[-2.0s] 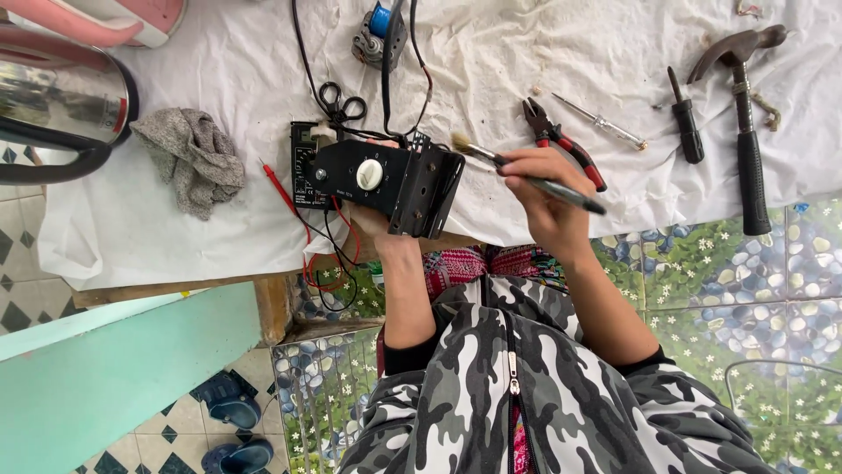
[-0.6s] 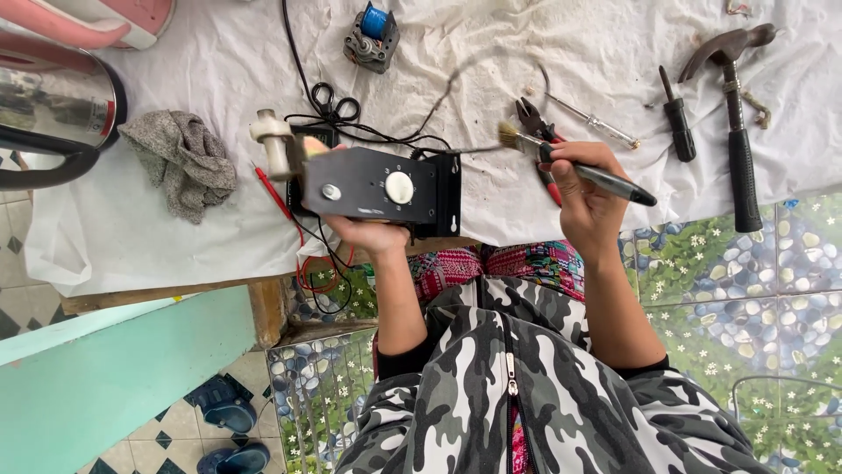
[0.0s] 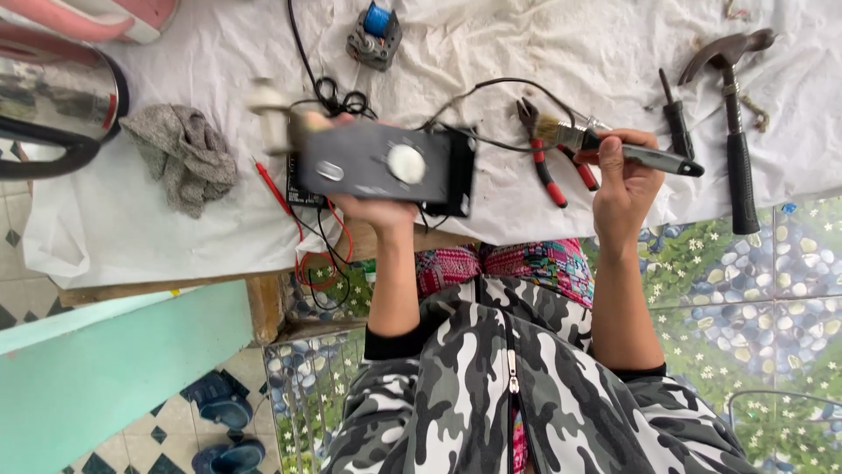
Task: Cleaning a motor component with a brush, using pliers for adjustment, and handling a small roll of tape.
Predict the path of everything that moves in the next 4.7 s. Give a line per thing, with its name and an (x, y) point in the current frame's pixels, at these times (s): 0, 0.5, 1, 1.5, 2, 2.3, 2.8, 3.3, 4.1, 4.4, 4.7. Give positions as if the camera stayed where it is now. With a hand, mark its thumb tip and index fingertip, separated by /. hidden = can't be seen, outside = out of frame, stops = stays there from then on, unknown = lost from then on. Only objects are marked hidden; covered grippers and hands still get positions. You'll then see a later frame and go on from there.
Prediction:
black motor unit with white knob: (375, 163) (401, 135) (420, 150) (222, 230) (85, 313) (217, 282) (226, 269) (290, 204) (349, 150) (343, 161) (350, 166)
black-handled paintbrush: (616, 149) (607, 170) (520, 193) (662, 111) (461, 153) (508, 159) (528, 147) (547, 139) (545, 128) (548, 130) (556, 129)
black cord with spliced wires: (526, 83) (558, 53) (570, 67) (560, 72) (392, 117) (468, 185) (474, 171) (481, 130) (496, 128) (499, 138) (505, 163)
left hand: (317, 171)/(337, 124) (347, 135)/(361, 108) (363, 146)/(387, 113) (139, 272)/(156, 145) (129, 288)/(150, 189) (143, 306)/(164, 222) (161, 322)/(147, 243) (223, 222)/(224, 178) (318, 121)/(319, 96) (282, 158)/(288, 124) (288, 162)/(309, 122)
right hand: (616, 136)/(604, 134) (583, 165)/(575, 155) (506, 184)/(505, 179) (562, 110)/(588, 57) (429, 167)/(425, 142) (449, 204)/(452, 144) (519, 157)/(514, 146) (507, 148)/(514, 148) (515, 140)/(520, 138) (517, 142)/(523, 131) (524, 140)/(535, 121)

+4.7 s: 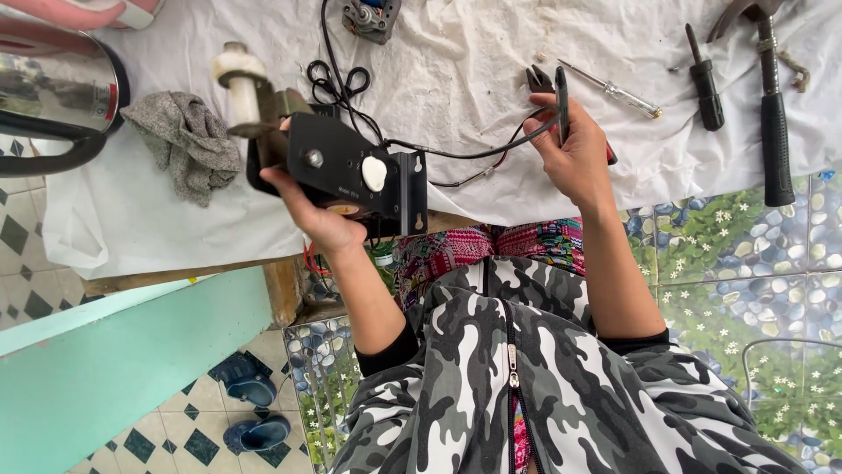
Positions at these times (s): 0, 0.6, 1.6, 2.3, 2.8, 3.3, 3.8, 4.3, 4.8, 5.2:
black motor unit with white knob: (335, 165) (360, 146) (363, 148) (361, 146) (361, 148) (229, 182) (191, 139) (206, 115) (213, 132) (218, 131)
black-handled paintbrush: (562, 105) (567, 97) (458, 196) (467, 159) (561, 129) (614, 91) (522, 113) (583, 71) (581, 62) (581, 62)
black cord with spliced wires: (507, 145) (508, 111) (498, 110) (498, 110) (498, 110) (408, 70) (369, 46) (398, 40) (403, 42) (415, 53)
left hand: (267, 167)/(287, 120) (294, 155)/(316, 114) (306, 153)/(322, 115) (302, 151)/(316, 115) (303, 158)/(312, 118) (177, 212)/(146, 177) (128, 141)/(143, 95) (149, 122)/(163, 73) (180, 150)/(180, 123) (185, 156)/(186, 123)
right hand: (527, 120)/(538, 98) (556, 119)/(557, 86) (447, 184)/(451, 178) (459, 155)/(461, 148) (568, 99)/(549, 107) (594, 90)/(590, 95) (522, 122)/(530, 92) (499, 66)/(510, 42) (458, 114)/(461, 113) (481, 130)/(461, 131)

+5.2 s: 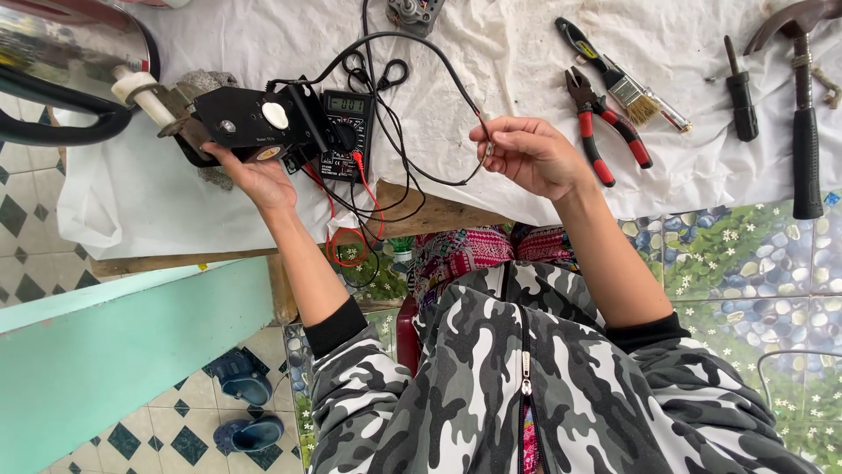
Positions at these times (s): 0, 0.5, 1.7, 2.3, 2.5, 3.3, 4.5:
black cord with spliced wires: (441, 55) (443, 84) (460, 97) (458, 103) (458, 103) (456, 110) (454, 86)
left hand: (209, 148)/(212, 116) (210, 152)/(210, 124) (393, 176)/(390, 164) (479, 142)/(485, 125) (481, 141)/(487, 127) (490, 137)/(489, 134) (518, 172)/(515, 139)
right hand: (501, 134)/(481, 134) (500, 176)/(490, 149) (519, 168)/(517, 148) (521, 178)/(526, 159) (524, 168)/(525, 155) outside (545, 176)/(540, 153)

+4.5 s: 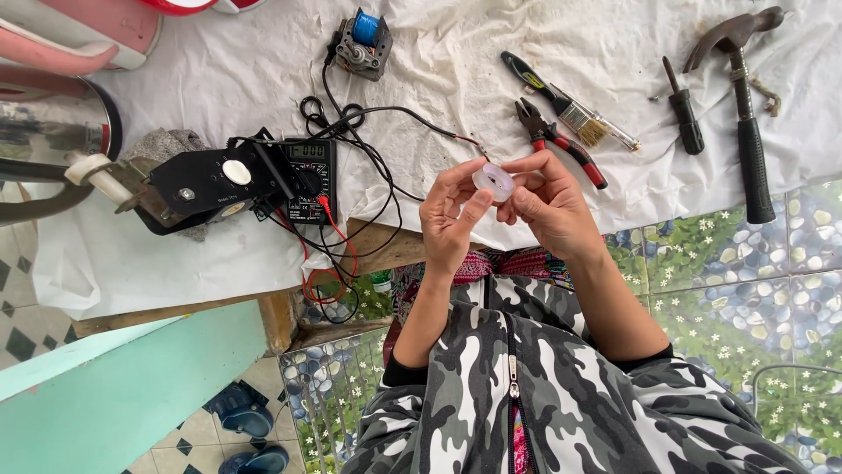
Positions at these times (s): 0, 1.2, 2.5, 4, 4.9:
small roll of clear tape: (493, 183) (483, 194) (507, 202) (516, 204) (519, 208)
left hand: (485, 191)/(479, 160) (500, 210)/(479, 172) (484, 198)/(485, 203) (497, 211)/(497, 203) (501, 223)/(497, 212)
right hand: (513, 193)/(507, 171) (501, 205)/(495, 168) (513, 190)/(511, 175) (521, 191)/(524, 174) (526, 192)/(529, 177)

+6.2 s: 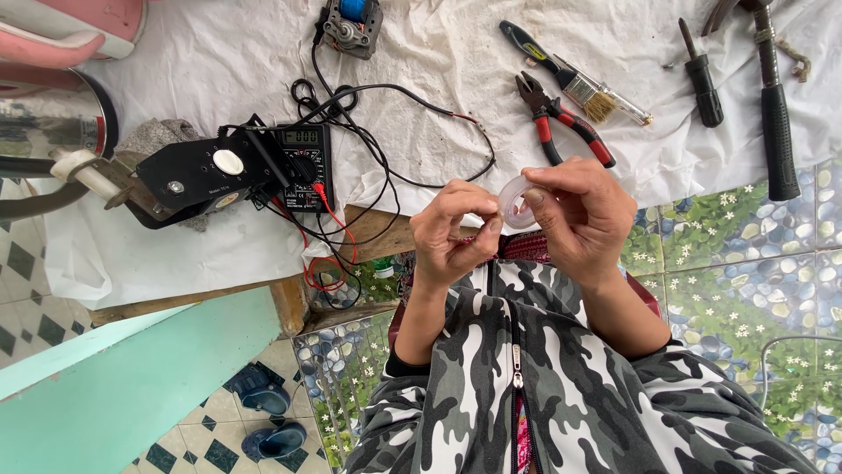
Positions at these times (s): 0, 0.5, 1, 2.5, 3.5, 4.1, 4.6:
left hand: (501, 212)/(495, 207) (502, 211)/(502, 214) (504, 213)/(508, 207) (494, 208)/(494, 203) (486, 206)/(488, 212) (481, 201)/(480, 208) (484, 198)/(483, 194)

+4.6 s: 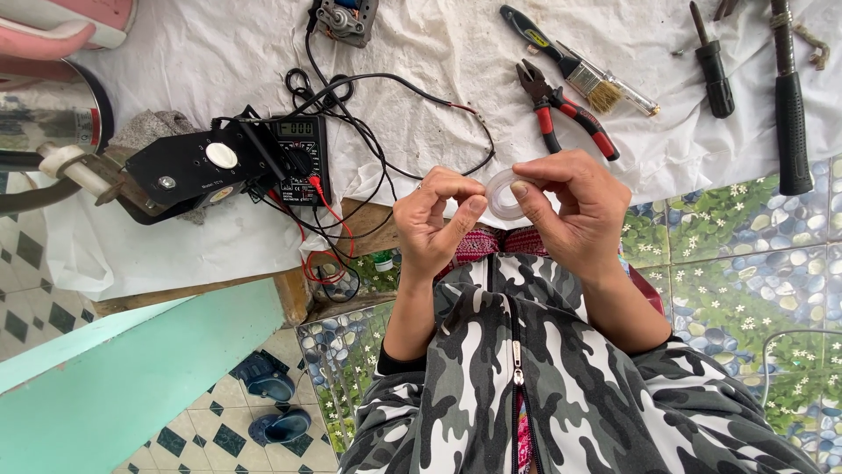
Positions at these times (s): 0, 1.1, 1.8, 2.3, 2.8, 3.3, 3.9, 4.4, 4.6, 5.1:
small roll of clear tape: (508, 195) (508, 196) (516, 194) (515, 200) (507, 211) (513, 203) (515, 204) (509, 201) (517, 195) (486, 191)
left hand: (483, 195)/(482, 191) (483, 194)/(483, 201) (492, 202)/(487, 192) (488, 202)/(494, 202) (485, 201)/(483, 208) (492, 207)/(486, 204) (490, 205)/(491, 208) (516, 224)/(486, 192) (530, 230)/(506, 167) (511, 202)/(474, 167)
right hand: (519, 177)/(522, 163) (521, 178)/(524, 164) (524, 182)/(532, 167) (523, 186)/(532, 174) (519, 196)/(525, 183) (524, 190)/(530, 174) (524, 192)/(531, 184) (521, 188)/(528, 176) (527, 179)/(531, 171) (504, 209)/(510, 185)

